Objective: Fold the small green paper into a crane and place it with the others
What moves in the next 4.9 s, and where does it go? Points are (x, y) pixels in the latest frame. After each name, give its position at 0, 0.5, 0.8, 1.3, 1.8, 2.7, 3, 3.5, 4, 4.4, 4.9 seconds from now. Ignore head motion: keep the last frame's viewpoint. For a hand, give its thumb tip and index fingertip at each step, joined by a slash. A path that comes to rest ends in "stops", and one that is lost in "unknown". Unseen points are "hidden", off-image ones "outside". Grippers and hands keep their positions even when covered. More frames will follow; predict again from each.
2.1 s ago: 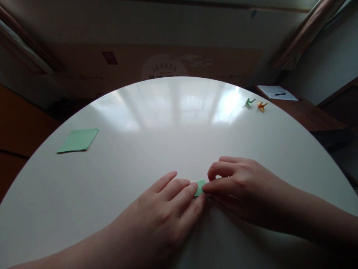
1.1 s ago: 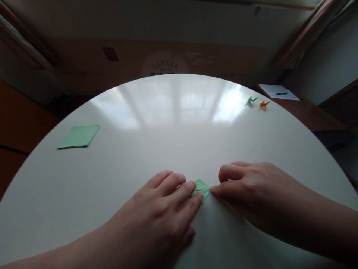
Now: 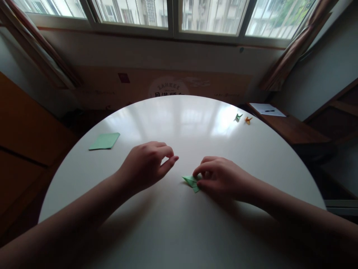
small green folded origami paper: (192, 182) (193, 185) (195, 183) (192, 154) (194, 154) (195, 168) (195, 171) (197, 172) (198, 156) stops
left hand: (176, 157)/(169, 162) (174, 151)/(173, 156) (166, 144)/(167, 147) (194, 141)/(189, 152) (193, 153)/(192, 161) (195, 160)/(193, 163) (192, 163)/(190, 165) (190, 153)/(187, 156) (193, 161)/(190, 165) (196, 162)/(191, 164) (196, 162)/(192, 164)
right hand: (200, 183)/(193, 180) (200, 187)/(187, 182) (201, 187)/(191, 183) (194, 155)/(196, 148) (192, 154)/(191, 158) (191, 166)/(194, 170) (190, 172)/(193, 173) (192, 171)/(195, 174) (195, 160)/(197, 165) (192, 162)/(197, 168) (192, 160)/(194, 164)

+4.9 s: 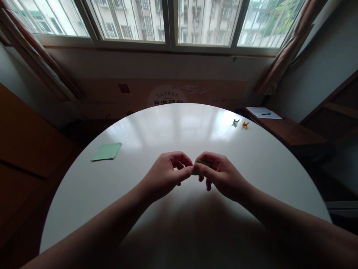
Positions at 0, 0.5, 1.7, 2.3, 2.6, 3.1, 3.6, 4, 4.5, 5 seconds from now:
small green folded origami paper: (200, 165) (198, 168) (199, 164) (199, 164) (198, 165) (201, 160) (193, 163) (190, 168) (188, 174) (194, 156)
left hand: (197, 170)/(193, 172) (192, 173)/(192, 175) (197, 172)/(194, 173) (189, 173)/(186, 176) (186, 173)/(185, 175) (184, 163)/(180, 166) (192, 166)/(187, 171) (190, 161)/(188, 169) (184, 155)/(182, 160) (196, 165)/(197, 166)
right hand: (193, 168)/(195, 172) (195, 168)/(196, 173) (198, 161)/(199, 165) (195, 172)/(196, 175) (196, 173)/(197, 177) (198, 168)/(197, 171) (195, 160)/(193, 165) (191, 175)/(193, 178) (188, 183)/(190, 185) (195, 166)/(196, 165)

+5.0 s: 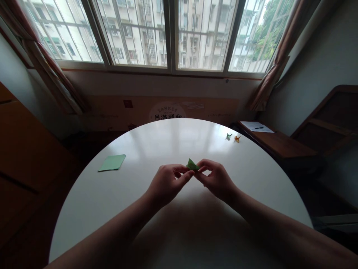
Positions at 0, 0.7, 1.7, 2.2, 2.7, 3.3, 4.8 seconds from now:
small green folded origami paper: (192, 166) (188, 168) (191, 174) (191, 180) (193, 180) (193, 180) (195, 189)
left hand: (193, 173)/(195, 174) (194, 172)/(195, 178) (185, 174)/(183, 181) (181, 177)/(186, 177) (180, 171)/(184, 169) (179, 173)/(187, 172) unknown
right hand: (193, 174)/(194, 174) (192, 172)/(192, 169) (193, 173)/(196, 174) (196, 179)/(196, 180) (197, 169)/(197, 170) (199, 170)/(196, 170) (199, 183)/(193, 180)

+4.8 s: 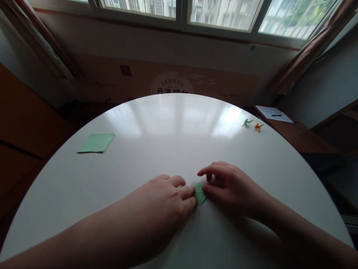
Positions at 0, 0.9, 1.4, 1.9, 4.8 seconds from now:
right hand: (206, 188)/(197, 182) (206, 189)/(201, 191) (209, 200)/(199, 205) (204, 201)/(198, 195) (211, 194)/(210, 201)

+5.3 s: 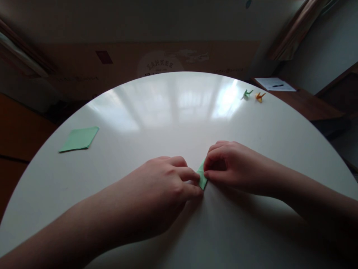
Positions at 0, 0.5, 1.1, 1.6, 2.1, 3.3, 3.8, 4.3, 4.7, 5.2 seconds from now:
right hand: (209, 174)/(208, 180) (209, 174)/(208, 180) (209, 175)/(209, 179) (209, 176)/(207, 181) (209, 175)/(205, 181) (208, 177)/(206, 178) (211, 169)/(207, 169) (211, 170)/(207, 175) (208, 176)/(203, 181) (211, 178)/(209, 189)

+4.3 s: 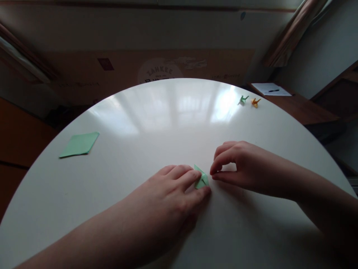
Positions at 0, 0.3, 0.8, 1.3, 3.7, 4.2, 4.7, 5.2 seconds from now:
small green folded origami paper: (202, 179) (200, 181) (208, 189) (209, 190) (213, 199) (215, 193) (214, 196) (218, 193)
left hand: (199, 211)/(210, 196) (200, 216)/(209, 197) (203, 211)/(207, 211) (199, 211)/(201, 210) (204, 208)/(211, 212) (207, 204)/(208, 200) (185, 168)/(192, 169) (206, 204)/(220, 202)
right hand: (216, 175)/(212, 180) (212, 182)/(207, 186) (216, 184)/(215, 195) (219, 184)/(224, 197) (231, 187)/(227, 189) (229, 186)/(226, 186) (227, 191)/(216, 195) (223, 206)/(242, 194)

